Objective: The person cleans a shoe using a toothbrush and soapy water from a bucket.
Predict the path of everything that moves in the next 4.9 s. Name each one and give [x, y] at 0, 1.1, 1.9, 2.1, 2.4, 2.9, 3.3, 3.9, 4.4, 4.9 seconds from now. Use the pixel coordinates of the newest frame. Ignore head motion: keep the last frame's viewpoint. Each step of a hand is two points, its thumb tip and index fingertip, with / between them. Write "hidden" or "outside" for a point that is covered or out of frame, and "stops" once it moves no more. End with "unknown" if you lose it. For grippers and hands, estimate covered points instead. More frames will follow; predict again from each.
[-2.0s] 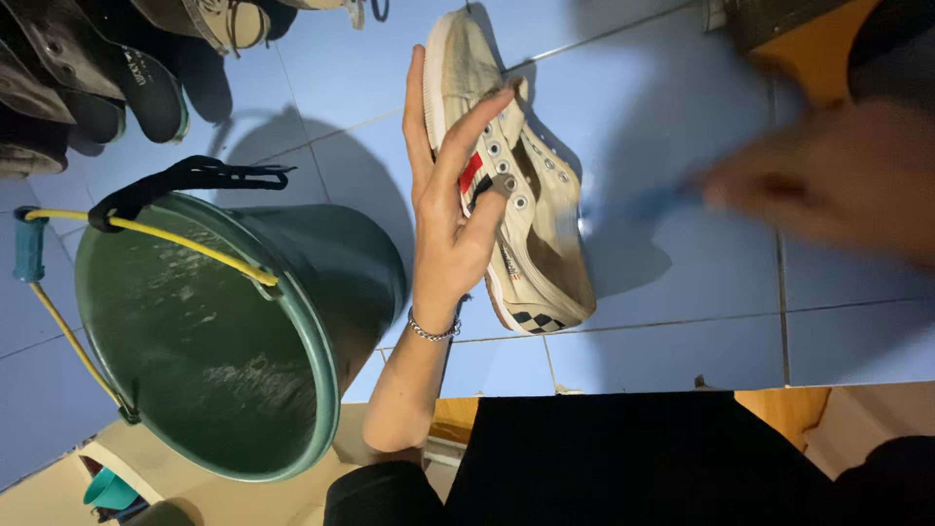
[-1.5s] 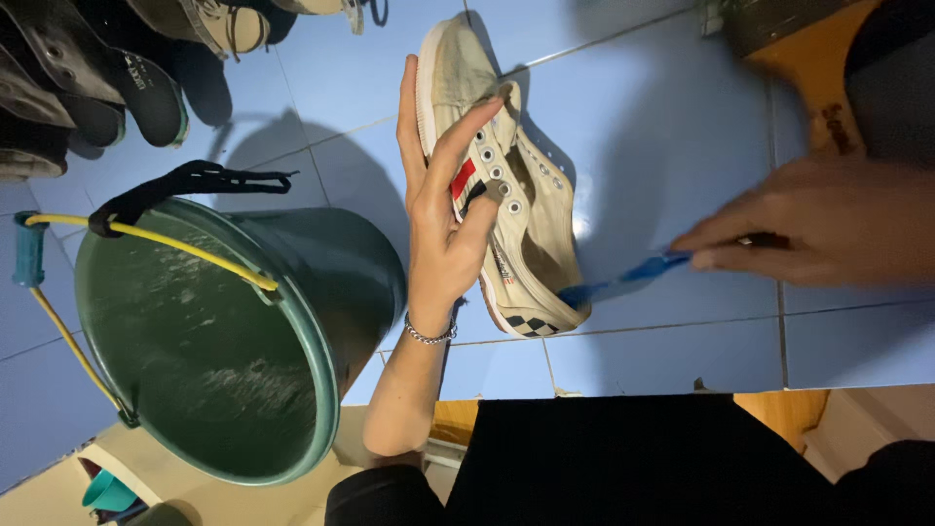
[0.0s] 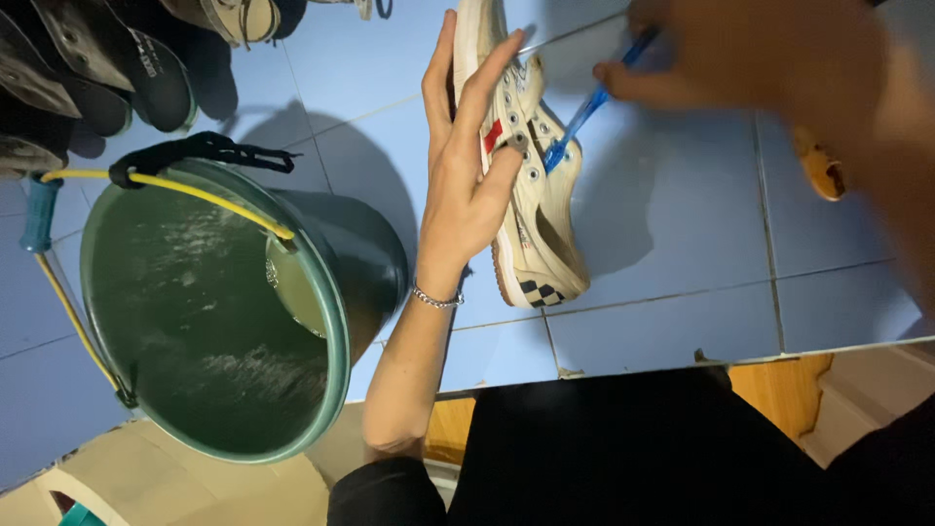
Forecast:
cream canvas sneaker with red stripe: [522, 158] [497, 160] [500, 144] [502, 142] [504, 141] [499, 138] stops
blue toothbrush: [599, 96] [559, 147] [566, 151] [573, 123] [573, 126] [557, 178] [563, 167] [575, 168] [569, 204] [566, 205]
left hand: [512, 144]/[515, 50] [480, 158]/[449, 42] [486, 148]/[456, 40] [487, 141]/[451, 39] [489, 140]/[455, 37] [483, 142]/[451, 37] [479, 140]/[449, 36] [479, 140]/[445, 38] stops
right hand: [598, 98]/[648, 68] [569, 81]/[576, 51] [587, 77]/[587, 62] [588, 68]/[593, 43] [586, 79]/[595, 55] [569, 108]/[586, 98] [561, 113]/[579, 105] [562, 135]/[582, 104] [562, 146]/[585, 131] [568, 146]/[588, 128]

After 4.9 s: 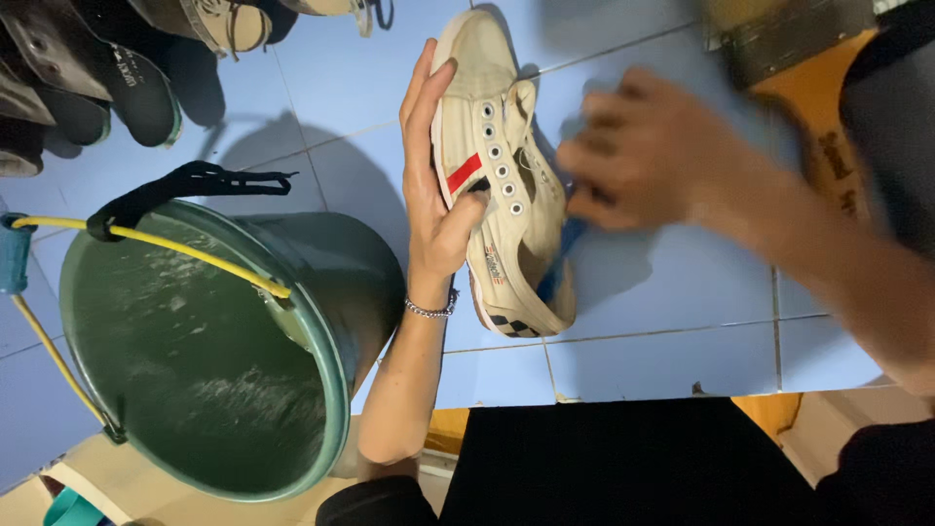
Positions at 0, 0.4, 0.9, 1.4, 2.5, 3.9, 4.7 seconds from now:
blue toothbrush: [571, 234] [577, 221] [576, 215] [590, 188] [571, 215] [570, 232] [595, 188]
right hand: [576, 172]/[598, 155] [580, 170]/[600, 139] [572, 160]/[602, 145] [589, 141]/[611, 126] [574, 153]/[596, 147] [560, 168]/[594, 162] [586, 150]/[610, 126]

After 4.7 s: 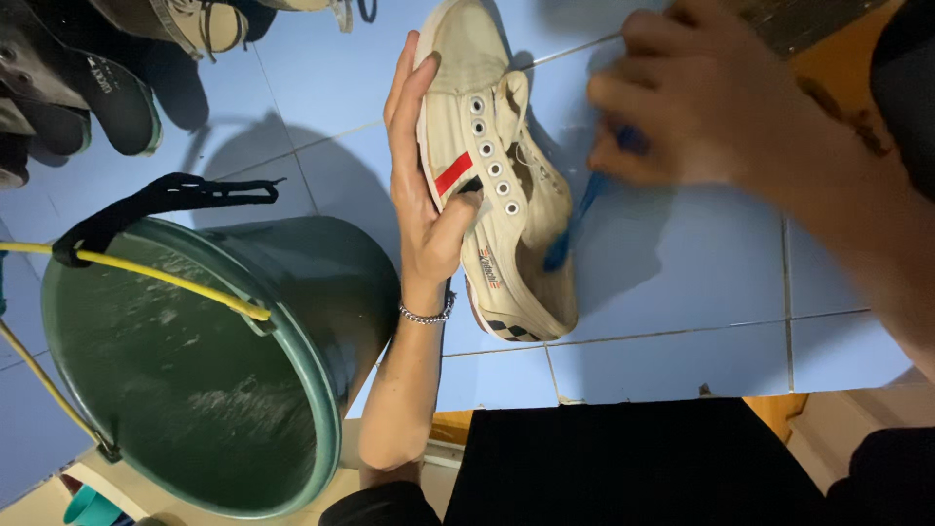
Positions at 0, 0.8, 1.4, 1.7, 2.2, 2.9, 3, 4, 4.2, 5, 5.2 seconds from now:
blue toothbrush: [595, 187] [578, 239] [575, 237] [583, 223] [588, 215] [594, 205] [608, 176] [595, 175] [589, 188] [581, 195] [597, 169]
right hand: [585, 148]/[609, 122] [569, 184]/[601, 164] [568, 182]/[599, 156] [584, 163]/[613, 138] [591, 165]/[621, 137] [596, 153]/[621, 124] [600, 145]/[626, 110] [599, 128]/[622, 101] [596, 128]/[621, 114] [589, 129]/[617, 120] [601, 112]/[621, 97]

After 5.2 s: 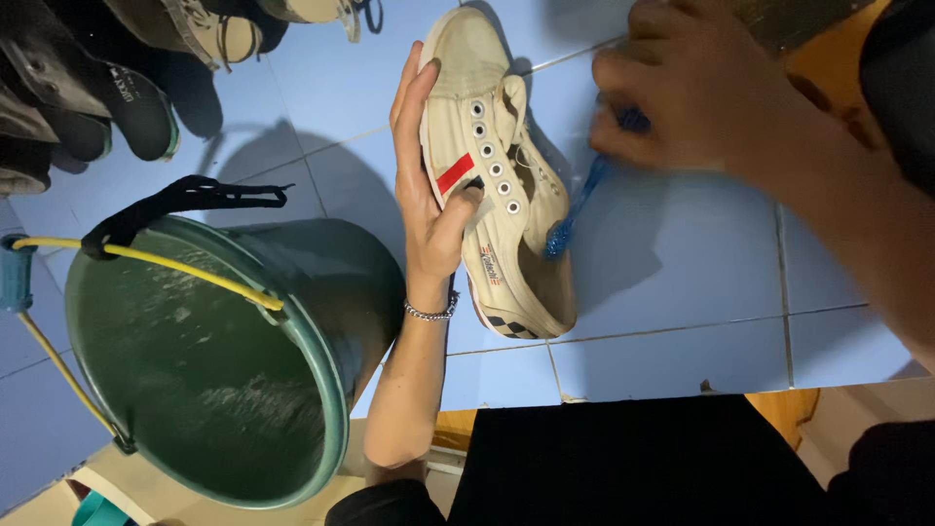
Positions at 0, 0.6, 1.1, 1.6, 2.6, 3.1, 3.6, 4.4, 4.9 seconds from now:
blue toothbrush: [596, 172] [595, 175] [582, 206] [584, 198] [582, 206] [594, 184] [580, 210] [586, 194] [584, 198]
right hand: [599, 117]/[618, 103] [596, 124]/[620, 107] [583, 151]/[601, 129] [586, 137]/[608, 116] [582, 144]/[613, 132] [593, 130]/[617, 110] [582, 157]/[600, 128] [588, 140]/[610, 120] [586, 135]/[613, 124]

